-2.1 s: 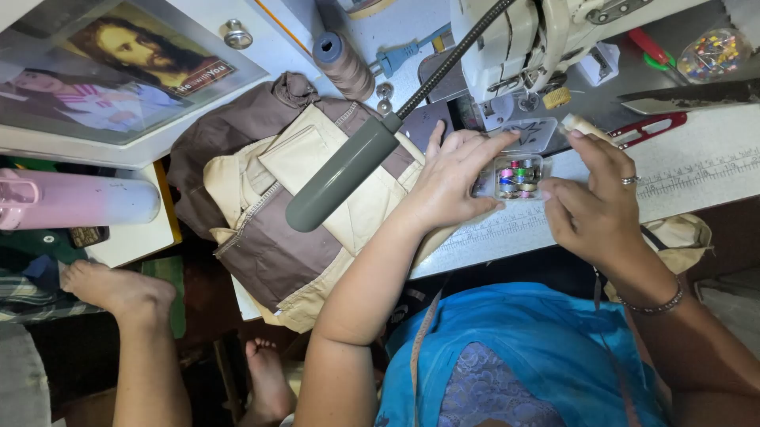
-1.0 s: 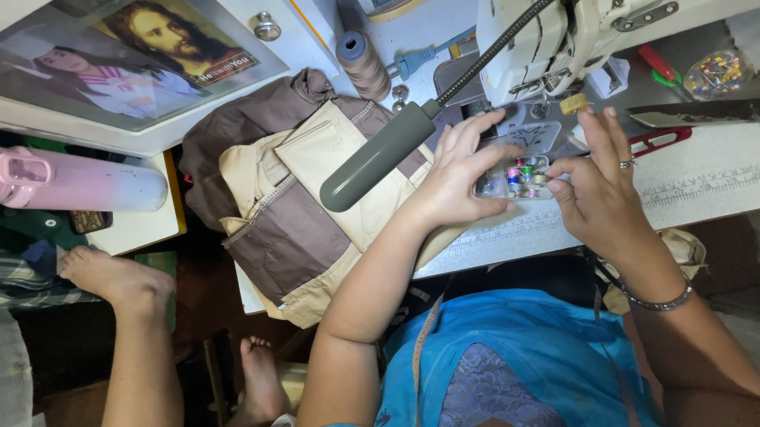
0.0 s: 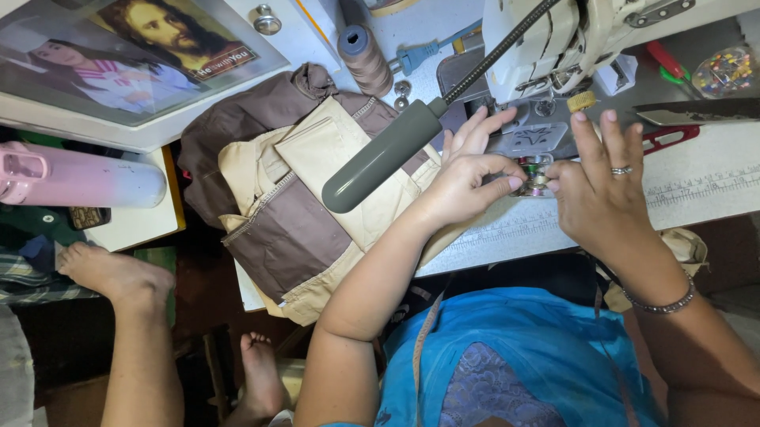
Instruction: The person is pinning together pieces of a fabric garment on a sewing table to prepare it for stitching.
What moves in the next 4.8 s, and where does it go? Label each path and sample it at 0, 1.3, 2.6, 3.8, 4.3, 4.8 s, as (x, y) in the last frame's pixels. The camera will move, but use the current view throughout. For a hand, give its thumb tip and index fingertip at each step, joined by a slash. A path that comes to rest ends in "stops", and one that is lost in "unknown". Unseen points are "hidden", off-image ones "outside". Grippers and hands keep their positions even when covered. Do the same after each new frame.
left hand: (519, 183)/(523, 186) (523, 188)/(520, 185) (509, 181)/(516, 182) (478, 166)/(486, 152) (459, 171)/(470, 139) (485, 209)/(492, 143)
right hand: (554, 174)/(559, 177) (540, 189)/(542, 171) (564, 185)/(566, 178) (539, 202)/(543, 196) (535, 200)/(541, 199) (535, 204)/(540, 202)

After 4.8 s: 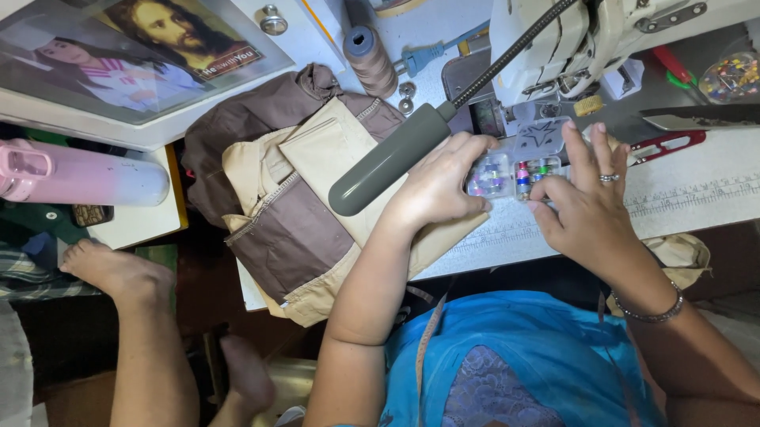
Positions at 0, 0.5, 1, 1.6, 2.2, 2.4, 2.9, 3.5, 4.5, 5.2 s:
metal bobbin with dark thread: hidden hidden hidden hidden (524, 184) (518, 175) (506, 166) (512, 164) (510, 168) (536, 165)
left hand: (488, 212)/(495, 146) (498, 210)/(506, 147) (502, 210)/(514, 159) (506, 211)/(510, 164) (524, 195)/(520, 175) (516, 180)/(512, 170) (504, 175)/(500, 157) (490, 163)/(494, 169) (473, 155)/(478, 157) (473, 161)/(479, 160)
right hand: (539, 207)/(543, 205) (534, 200)/(542, 200) (536, 189)/(548, 197) (524, 180)/(529, 179) (548, 173)/(547, 183) (541, 169)/(539, 165) (522, 160)/(524, 164) (522, 166)/(528, 164) (524, 166)/(524, 167) (549, 163)/(554, 165)

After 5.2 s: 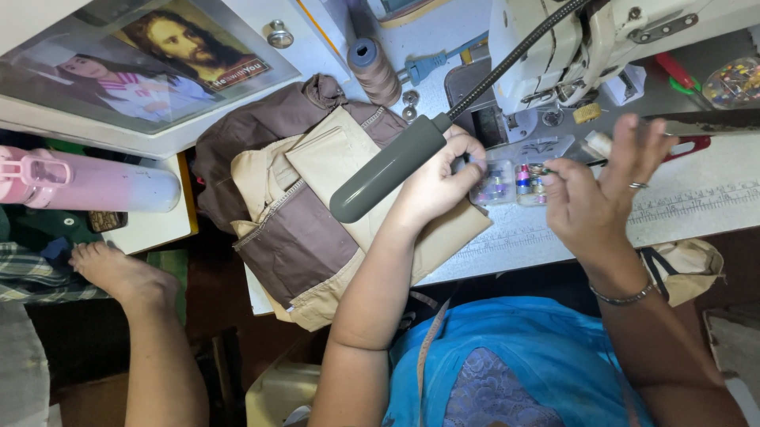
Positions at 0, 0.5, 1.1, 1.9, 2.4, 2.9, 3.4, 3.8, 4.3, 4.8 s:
left hand: (475, 167)/(481, 167) (490, 218)/(493, 158) (487, 208)/(492, 166) (482, 205)/(486, 166) (487, 208)/(504, 161) (525, 201)/(528, 168) (522, 177)/(524, 167) (518, 176)/(521, 167) (521, 181)/(524, 170) (512, 207)/(526, 186)
right hand: (551, 169)/(556, 170) (542, 197)/(542, 199) (509, 215)/(492, 206) (549, 197)/(544, 189) (549, 202)/(535, 186) (561, 177)/(574, 181) (524, 209)/(515, 206) (531, 200)/(533, 212) (562, 190)/(563, 179) (565, 208)/(542, 201)

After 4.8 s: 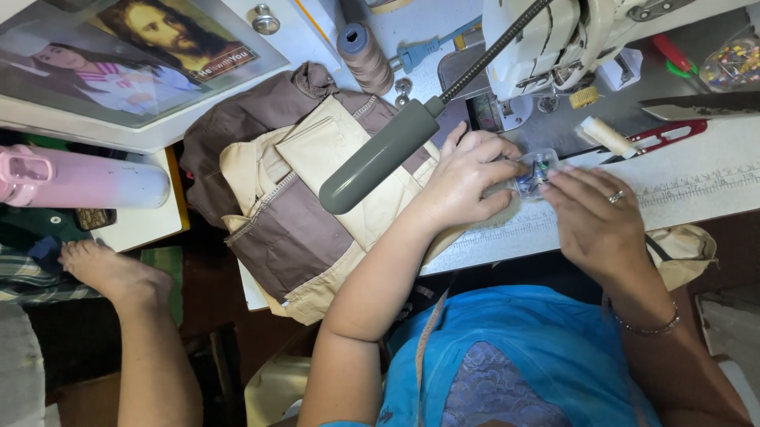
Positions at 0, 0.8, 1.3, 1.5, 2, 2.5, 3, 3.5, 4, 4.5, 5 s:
clear plastic bobbin box with blue and green bobbins: (536, 173) (546, 127) stops
left hand: (510, 196)/(523, 174) (480, 202)/(495, 138) (486, 190)/(497, 121) (492, 201)/(496, 105) (478, 134)/(494, 131) (476, 133)/(496, 129) (476, 134)/(496, 129) (480, 140)/(499, 130) (479, 137)/(495, 131) (475, 133)/(491, 136) (471, 128)/(468, 155)
right hand: (563, 195)/(540, 188) (524, 180)/(530, 150) (493, 169)/(497, 147) (503, 146)/(506, 128) (527, 167)/(525, 171) (515, 168)/(515, 177) (509, 179)/(515, 181) (501, 182)/(506, 179) (492, 190)/(493, 188) (493, 188)/(493, 185) (485, 188)/(491, 187)

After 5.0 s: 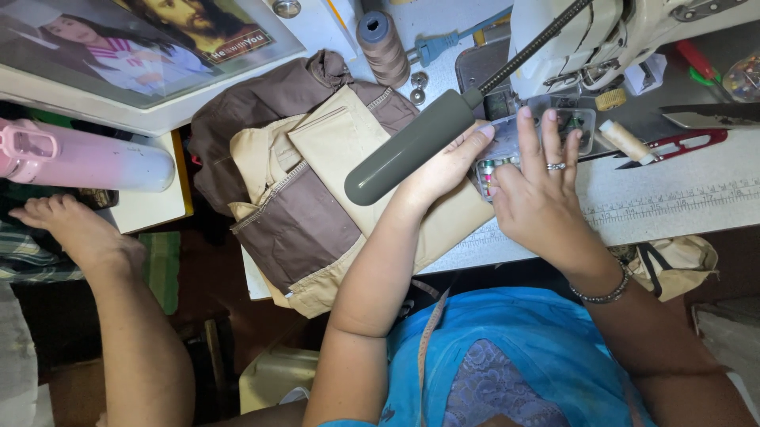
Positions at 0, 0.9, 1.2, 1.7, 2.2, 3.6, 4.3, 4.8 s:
left hand: (490, 127)/(485, 155) (485, 125)/(492, 137) (498, 136)/(486, 164) (505, 207)/(518, 137) (500, 155)/(502, 132) (486, 161)/(496, 168) (487, 164)/(468, 177) (481, 158)/(474, 170)
right hand: (498, 189)/(505, 189) (520, 172)/(527, 177) (570, 214)/(572, 222) (567, 205)/(568, 194) (510, 185)/(513, 178) (556, 172)/(554, 169) (560, 171)/(562, 167) (568, 166)/(573, 166)

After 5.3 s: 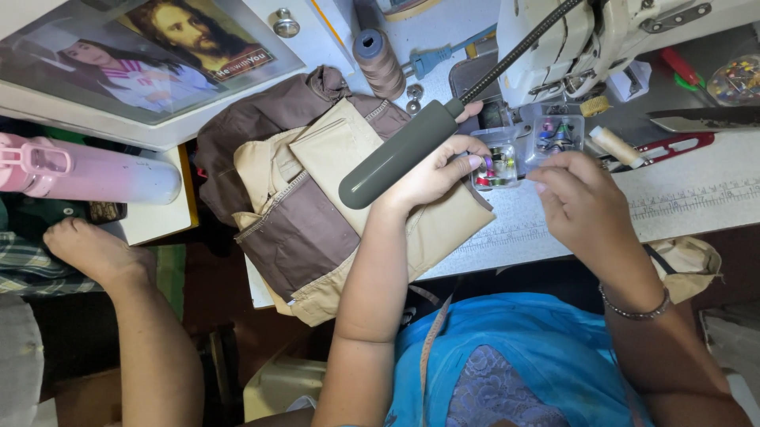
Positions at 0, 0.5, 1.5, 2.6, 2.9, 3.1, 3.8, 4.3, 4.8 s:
bobbin with pink thread: (482, 181) (482, 181) hidden (643, 230) (547, 186) (531, 180) (512, 160) (525, 181) (529, 189)
left hand: (479, 156)/(488, 160) (481, 159)/(487, 152) (480, 155)/(484, 155) (491, 169)/(491, 166) (525, 200)/(536, 165) (523, 195)/(530, 167) (515, 166)/(517, 146) (522, 190)/(521, 177) (524, 197)/(526, 182)
right hand: (548, 186)/(532, 175) (502, 172)/(506, 176) (539, 204)/(540, 210) (660, 222)/(641, 218) (564, 178)/(550, 169) (548, 169)/(537, 168) (520, 166)/(509, 167) (543, 171)/(539, 175) (542, 159)/(535, 162)

